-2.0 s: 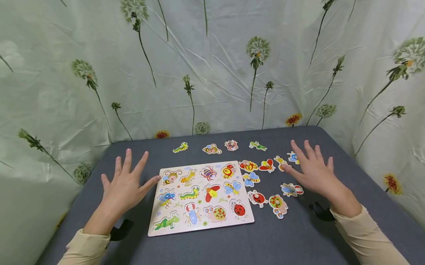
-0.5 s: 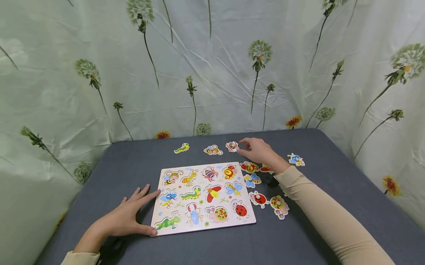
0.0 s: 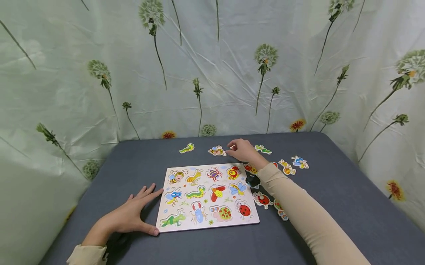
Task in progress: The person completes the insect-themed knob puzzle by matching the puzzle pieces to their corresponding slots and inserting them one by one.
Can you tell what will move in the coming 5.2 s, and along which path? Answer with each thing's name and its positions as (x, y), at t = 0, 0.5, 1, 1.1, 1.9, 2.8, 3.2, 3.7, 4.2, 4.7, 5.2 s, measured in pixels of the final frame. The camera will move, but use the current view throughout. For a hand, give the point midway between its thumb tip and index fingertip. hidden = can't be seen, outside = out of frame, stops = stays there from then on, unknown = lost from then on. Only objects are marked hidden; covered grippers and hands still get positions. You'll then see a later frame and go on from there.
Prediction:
bee puzzle piece with blue wings: (217, 151) (217, 151) (215, 151) (215, 151) (215, 151) (213, 150) (211, 149) (207, 150) (199, 154) (190, 160) (181, 168)
right hand: (225, 150) (219, 152) (216, 152) (216, 152) (215, 152) (213, 151) (211, 151) (206, 153) (198, 157) (189, 162) (180, 170)

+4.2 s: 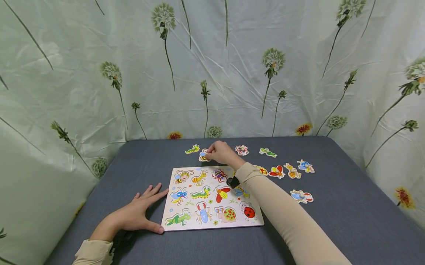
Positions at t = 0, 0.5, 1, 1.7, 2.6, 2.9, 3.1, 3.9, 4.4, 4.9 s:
bee puzzle piece with blue wings: (205, 155) (197, 160) (187, 168) (181, 174) stops
right hand: (204, 158) (195, 162) (186, 170) (180, 176) (178, 179) (178, 179) (178, 179) (178, 179) (179, 178) (188, 172)

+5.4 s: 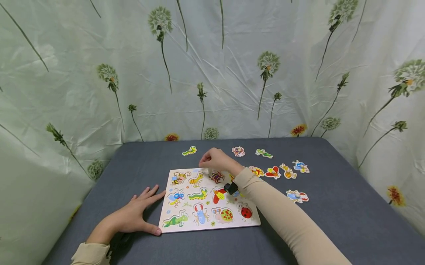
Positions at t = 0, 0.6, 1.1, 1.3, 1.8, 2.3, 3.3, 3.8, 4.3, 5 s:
right hand: (197, 168) (213, 164) (231, 161) (237, 161) (252, 161) (266, 165) (283, 168) (285, 171) stops

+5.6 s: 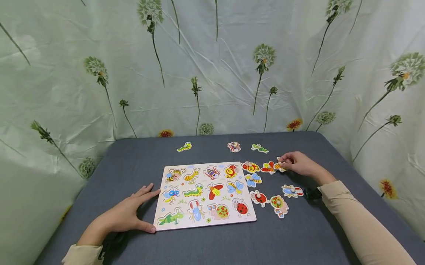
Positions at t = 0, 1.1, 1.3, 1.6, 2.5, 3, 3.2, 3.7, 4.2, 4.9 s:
yellow striped ant puzzle piece: (280, 166) (262, 160) (257, 160) (248, 160) (226, 162) (218, 165) (214, 166) (205, 170) (196, 174) (191, 177)
right hand: (278, 165) (259, 161) (254, 160) (245, 160) (223, 162) (215, 165) (210, 167) (201, 170) (192, 174) (188, 178)

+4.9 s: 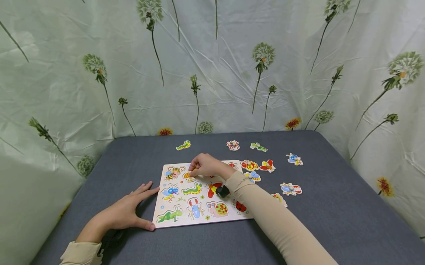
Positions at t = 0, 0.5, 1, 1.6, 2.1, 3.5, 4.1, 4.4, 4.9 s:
right hand: (187, 176) (187, 176) (187, 176) (187, 175) (188, 175) (208, 154) (222, 146) (228, 145) (233, 145)

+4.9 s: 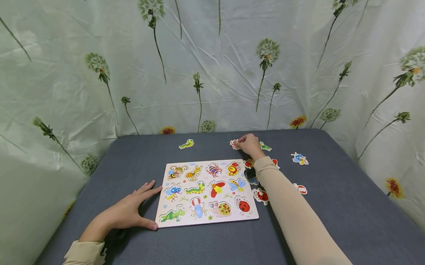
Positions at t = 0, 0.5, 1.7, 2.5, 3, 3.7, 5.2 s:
red and purple spider puzzle piece: (236, 144) (234, 146) (232, 148) (229, 151) (228, 154) (221, 161) (212, 171)
right hand: (236, 144) (235, 148) (233, 148) (229, 151) (228, 155) (221, 160) (212, 170)

